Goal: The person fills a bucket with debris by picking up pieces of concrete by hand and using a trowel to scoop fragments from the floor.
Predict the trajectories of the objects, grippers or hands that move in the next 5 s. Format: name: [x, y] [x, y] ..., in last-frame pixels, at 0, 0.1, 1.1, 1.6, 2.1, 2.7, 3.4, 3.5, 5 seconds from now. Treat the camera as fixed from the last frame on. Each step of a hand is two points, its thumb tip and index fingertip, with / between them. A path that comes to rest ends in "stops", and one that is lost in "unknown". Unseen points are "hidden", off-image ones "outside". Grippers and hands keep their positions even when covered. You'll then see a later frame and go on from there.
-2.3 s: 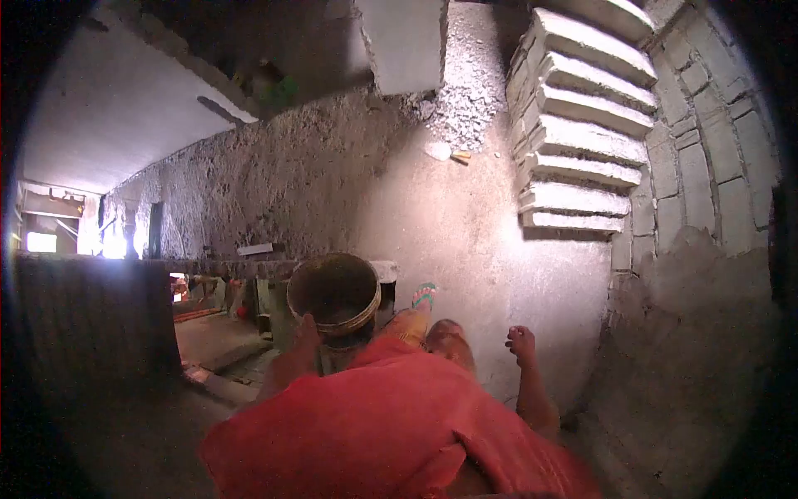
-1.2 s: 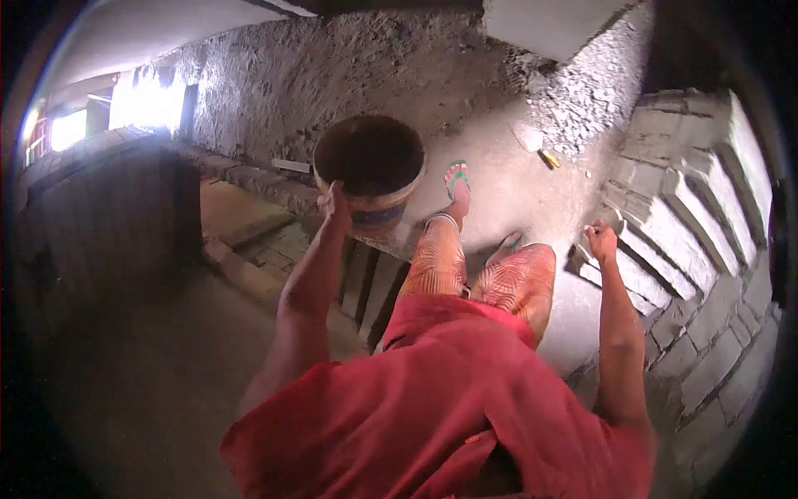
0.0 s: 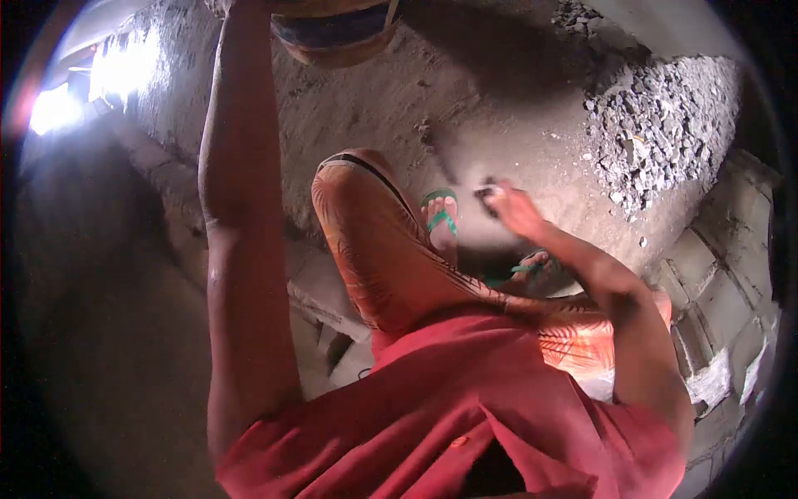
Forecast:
plastic bucket with blue label: [334, 25] [349, 19] outside outside [517, 19] [610, 71] [572, 48] [531, 20] [583, 56]
metal trowel: [464, 182] [425, 171] [570, 73] [726, 194] [619, 249] [656, 177] [697, 144] [647, 230] [686, 123]
right hand: [492, 199]/[488, 189] [448, 188]/[447, 186] [562, 93]/[571, 96] [698, 252]/[707, 241] [610, 267]/[603, 267] [654, 188]/[654, 185] [679, 205]/[680, 196] [636, 262]/[632, 259] [684, 194]/[675, 181]

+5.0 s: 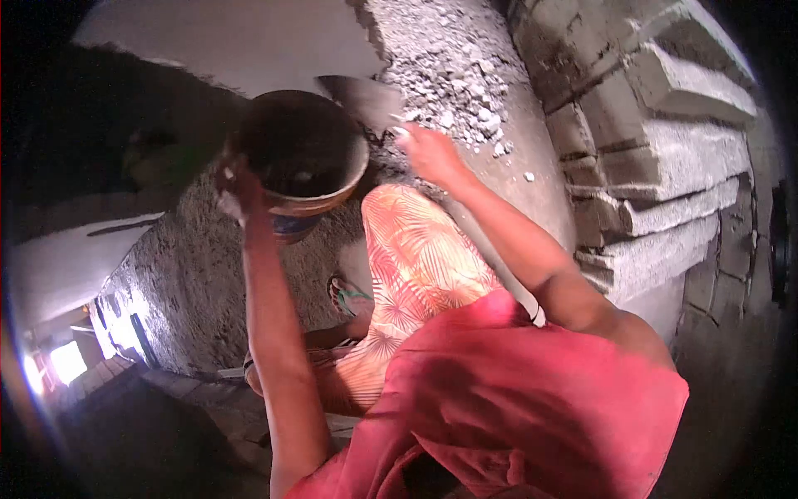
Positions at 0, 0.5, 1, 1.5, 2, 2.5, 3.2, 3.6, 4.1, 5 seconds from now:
plastic bucket with blue label: [299, 160] [272, 169] [289, 157] [299, 154] [264, 175] [281, 165] [305, 156] [286, 160] [292, 156] [296, 162]
metal trowel: [370, 105] [491, 151] [466, 117] [344, 121] [489, 219] [433, 132] [361, 119] [517, 193] [437, 117] [330, 123]
left hand: [237, 154]/[226, 158] [207, 185]/[203, 182] [238, 161]/[221, 167] [274, 130]/[250, 139] [210, 195]/[205, 192] [229, 176]/[213, 178] [278, 140]/[254, 144] [231, 169]/[216, 169] [242, 164]/[223, 168] [258, 156]/[235, 161]
right hand: [404, 138]/[406, 137] [492, 159]/[490, 165] [467, 118]/[469, 124] [377, 131]/[387, 125] [503, 236]/[505, 239] [429, 133]/[436, 142] [384, 138]/[387, 129] [532, 216]/[532, 214] [438, 118]/[442, 120] [373, 128]/[368, 114]

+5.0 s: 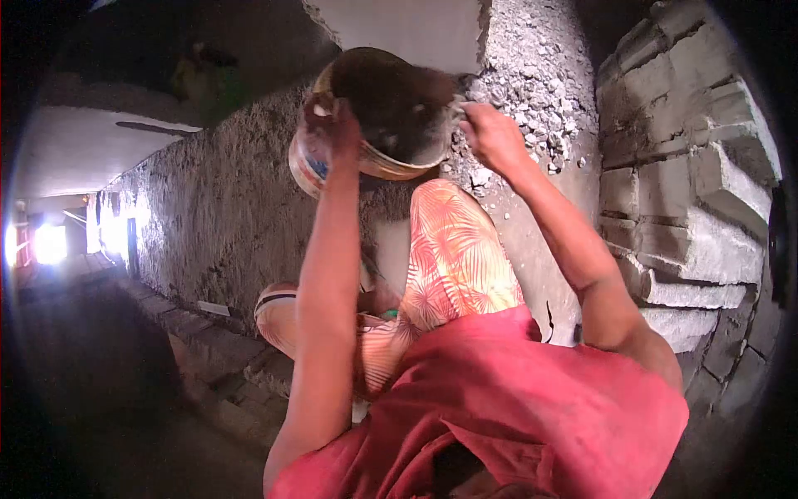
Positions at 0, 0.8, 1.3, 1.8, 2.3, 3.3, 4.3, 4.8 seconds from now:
plastic bucket with blue label: [377, 121] [338, 125] [354, 119] [341, 122] [334, 120] [340, 121] [321, 128] [324, 110]
metal trowel: [430, 97] [498, 154] [517, 126] [479, 108] [458, 192] [485, 137] [340, 50] [510, 173]
left hand: [342, 100]/[315, 96] [269, 125]/[265, 120] [300, 109]/[279, 111] [276, 122]/[273, 119] [268, 116]/[263, 114] [272, 117]/[265, 115] [290, 94]/[280, 90] [267, 83]/[268, 80]
right hand: [468, 119]/[467, 104] [498, 153]/[501, 156] [532, 128]/[537, 131] [508, 135]/[513, 133] [483, 206]/[488, 204] [490, 136]/[496, 136] [385, 49]/[380, 38] [540, 198]/[543, 200]

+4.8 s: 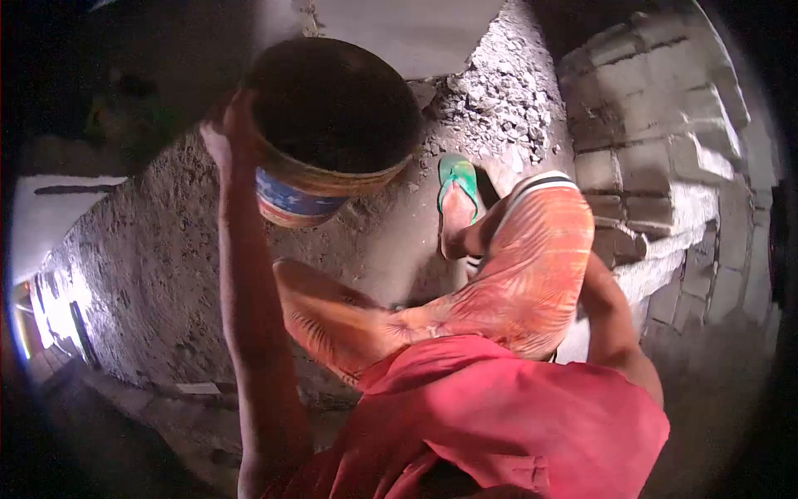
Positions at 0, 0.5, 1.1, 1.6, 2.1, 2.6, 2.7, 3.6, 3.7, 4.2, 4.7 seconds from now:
plastic bucket with blue label: [330, 127] [318, 131] [352, 116] [367, 114] [328, 115] [325, 115] [327, 112] [328, 113] [325, 118] [334, 112] [330, 119]
metal trowel: [507, 172] [483, 125] [494, 131] [439, 51] [430, 197] [453, 156] [452, 148] [443, 114] [449, 114] [480, 100] [358, 41]
left hand: [245, 92]/[240, 89] [224, 121]/[222, 118] [271, 97]/[254, 85] [297, 73]/[284, 68] [242, 84]/[241, 82] [231, 100]/[232, 95] [233, 96]/[236, 92] [236, 96]/[238, 93] [228, 103]/[229, 101] [243, 90]/[233, 92] [251, 82]/[241, 84]
right hand: [543, 193]/[542, 193] [483, 126]/[488, 130] [500, 129]/[503, 129] [497, 76]/[496, 63] [464, 192]/[466, 189] [482, 161]/[488, 162] [478, 150]/[483, 152] [449, 109]/[453, 107] [455, 111]/[460, 111] [507, 94]/[513, 94] [418, 51]/[420, 30]

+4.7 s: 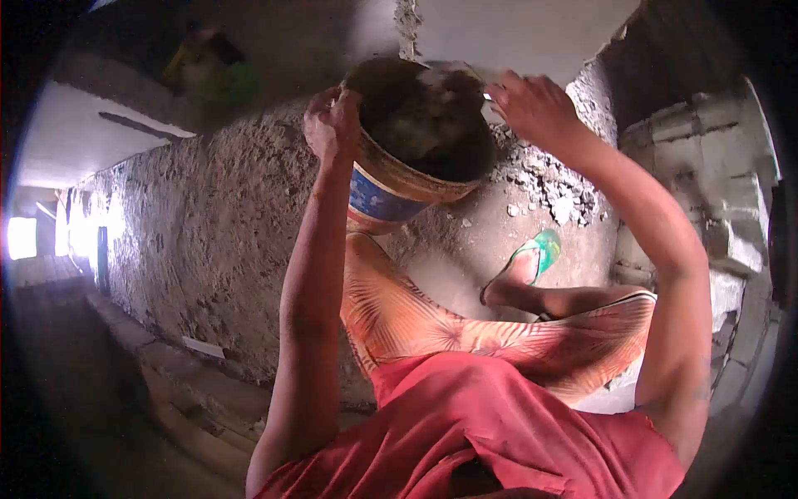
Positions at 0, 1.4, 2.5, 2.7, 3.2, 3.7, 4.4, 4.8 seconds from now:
plastic bucket with blue label: [411, 143] [357, 133] [367, 148] [368, 139] [380, 141] [396, 141] [393, 144] [405, 149]
metal trowel: [451, 82] [433, 177] [445, 144] [527, 175] [426, 251] [539, 185] [535, 169] [645, 194]
left hand: [350, 91]/[338, 89] [294, 86]/[306, 85] [299, 97]/[312, 94] [295, 96]/[308, 92] [302, 93]/[319, 91] [327, 88]/[324, 79] [321, 96]/[326, 92] [344, 92]/[343, 87]
right hand: [500, 104]/[505, 86] [441, 181]/[438, 176] [465, 170]/[461, 166] [542, 191]/[537, 198] [451, 268]/[456, 271] [551, 214]/[557, 208] [550, 187]/[551, 192] [639, 234]/[644, 233]

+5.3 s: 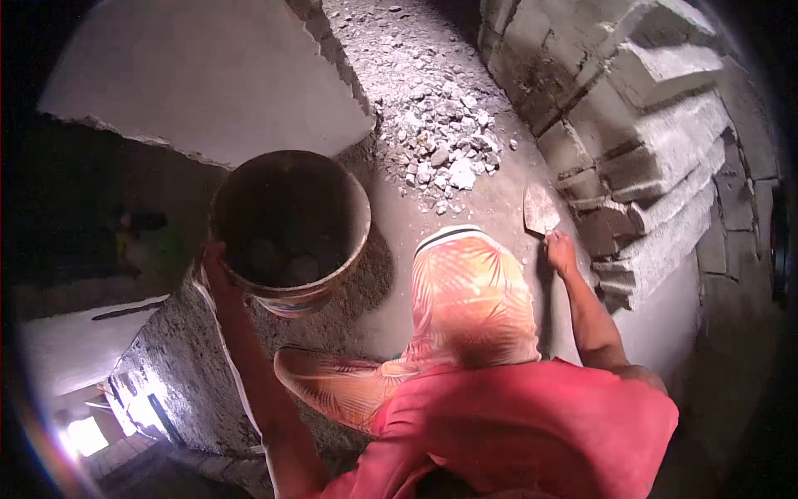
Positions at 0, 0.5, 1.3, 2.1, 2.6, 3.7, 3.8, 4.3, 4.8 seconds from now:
plastic bucket with blue label: [291, 230] [316, 196] [332, 183] [326, 189] [332, 180] [329, 191] [329, 194] [319, 192] [331, 185]
metal trowel: [540, 212] [480, 128] [474, 121] [522, 215] [457, 129] [375, 129] [451, 130] [453, 160] [457, 141]
left hand: [213, 241]/[215, 229] [232, 203]/[233, 198] [273, 160]/[256, 161] [251, 191]/[250, 186] [253, 171]/[256, 172] [281, 166]/[263, 166] [265, 182]/[254, 183] [238, 199]/[238, 194] [259, 176]/[253, 178]
right hand: [551, 229]/[550, 238] [478, 130]/[481, 133] [490, 123]/[496, 131] [533, 235]/[534, 237] [458, 132]/[461, 140] [429, 162]/[431, 149] [478, 178]/[481, 176] [452, 162]/[455, 168] [463, 139]/[467, 149]

